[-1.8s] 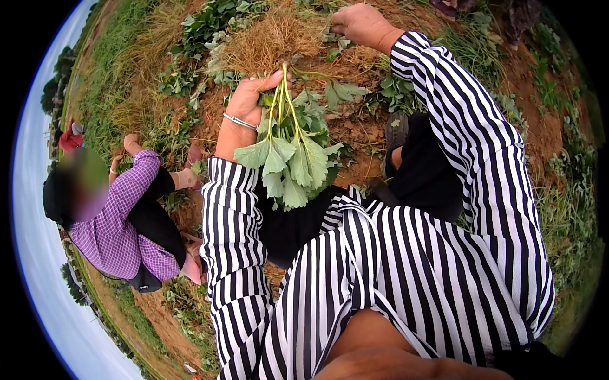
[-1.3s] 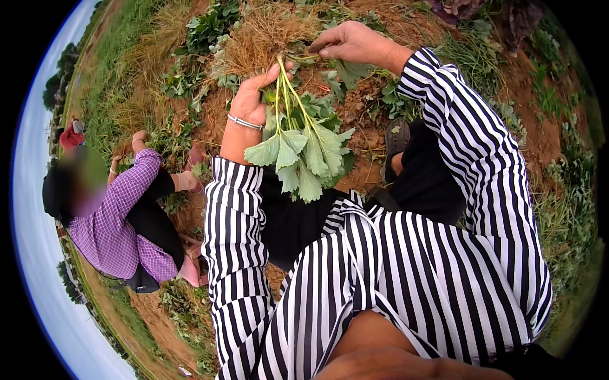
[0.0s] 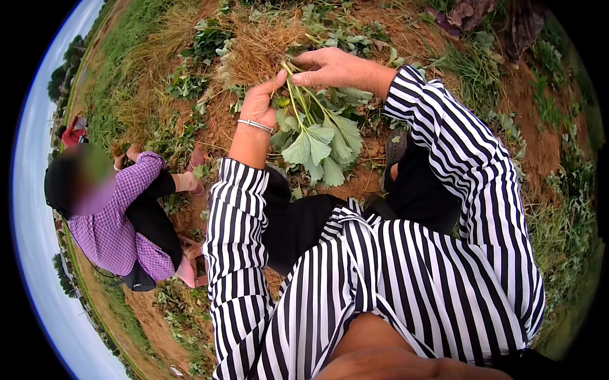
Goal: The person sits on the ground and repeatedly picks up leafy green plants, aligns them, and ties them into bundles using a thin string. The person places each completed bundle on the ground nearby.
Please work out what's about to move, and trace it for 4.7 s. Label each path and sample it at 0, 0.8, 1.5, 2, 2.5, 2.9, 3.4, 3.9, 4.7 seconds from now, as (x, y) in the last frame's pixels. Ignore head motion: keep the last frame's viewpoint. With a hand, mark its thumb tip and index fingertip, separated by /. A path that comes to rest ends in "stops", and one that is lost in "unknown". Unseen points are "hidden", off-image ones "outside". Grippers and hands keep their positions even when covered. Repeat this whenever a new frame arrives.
thick bundle of leafy seedlings with roots: (300, 104) (295, 103) (197, 274) (267, 369) (326, 360) (331, 353) (331, 353) hidden hidden
left hand: (282, 71)/(289, 69) (291, 71)/(294, 68) (153, 239)/(137, 229) (239, 349)/(225, 341) (338, 326)/(333, 328) (352, 313)/(342, 317) (351, 312)/(340, 315) (277, 278)/(276, 281) (297, 121)/(293, 112)
right hand: (296, 81)/(297, 64) (297, 82)/(295, 75) (313, 92)/(305, 84) (320, 105)/(318, 101) (320, 108)/(320, 103) (329, 96)/(327, 91) (334, 77)/(329, 73) (398, 68)/(397, 68) (377, 88)/(380, 84)

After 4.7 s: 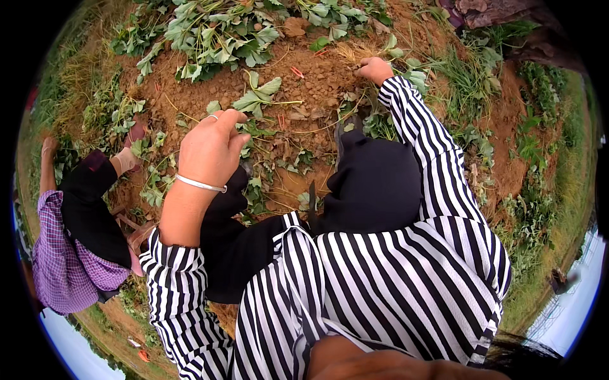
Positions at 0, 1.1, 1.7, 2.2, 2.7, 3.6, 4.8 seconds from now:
small bunch of leafy seedlings with roots: hidden (250, 63) (263, 77) (198, 83) (211, 120) (217, 125) (288, 84)
left hand: (243, 134)/(239, 121) (251, 18)/(252, 13) (223, 19)/(231, 19) (128, 50)/(135, 46) (185, 45)/(187, 51) (233, 61)/(232, 57) (285, 37)/(279, 28)
right hand: (358, 72)/(363, 66) (261, 23)/(262, 25) outside (427, 81)/(432, 85) (403, 78)/(400, 74) (406, 32)/(402, 27) (325, 24)/(317, 13)

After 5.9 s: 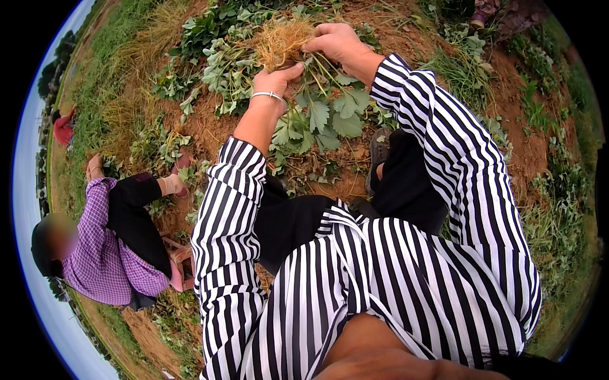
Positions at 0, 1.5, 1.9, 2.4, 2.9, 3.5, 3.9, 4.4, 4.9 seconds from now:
small bunch of leafy seedlings with roots: (304, 90) (281, 119) (273, 107) (287, 104) (285, 114) (282, 124) (294, 104) (300, 101) (274, 101)
left hand: (301, 64)/(296, 63) (292, 70)/(290, 73) (264, 72)/(265, 69) (280, 68)/(280, 64) (280, 75)/(283, 71) (283, 71)/(297, 77) (281, 62)/(282, 62) (290, 63)/(288, 57) (262, 58)/(262, 51)
right hand: (306, 46)/(308, 42) (340, 41)/(344, 34) (387, 52)/(387, 48) (293, 80)/(300, 75) (352, 49)/(350, 37) (362, 43)/(361, 40) (349, 60)/(352, 57) (302, 74)/(306, 67) (325, 52)/(330, 48)

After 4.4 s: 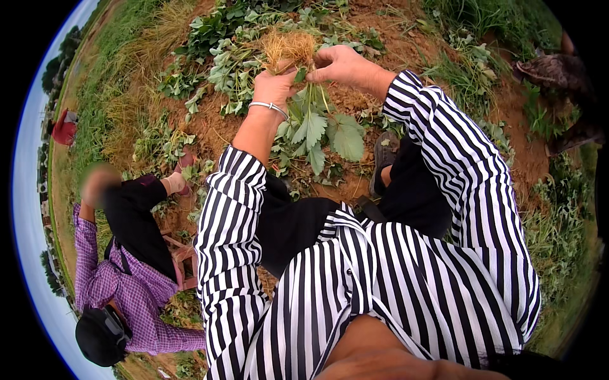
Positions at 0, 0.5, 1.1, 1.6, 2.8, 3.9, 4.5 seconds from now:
small bunch of leafy seedlings with roots: (309, 104) (283, 104) (295, 100) (272, 120) (303, 103) (278, 113) (273, 116)
left hand: (301, 67)/(298, 59) (272, 60)/(272, 53) (306, 60)/(297, 62) (279, 72)/(272, 74) (298, 64)/(298, 68) (279, 90)/(277, 87) (275, 78)/(276, 79)
right hand: (312, 78)/(316, 70) (335, 56)/(340, 51) (313, 55)/(321, 43) (336, 48)/(344, 40) (303, 66)/(305, 61) (374, 107)/(376, 106) (390, 66)/(393, 63)

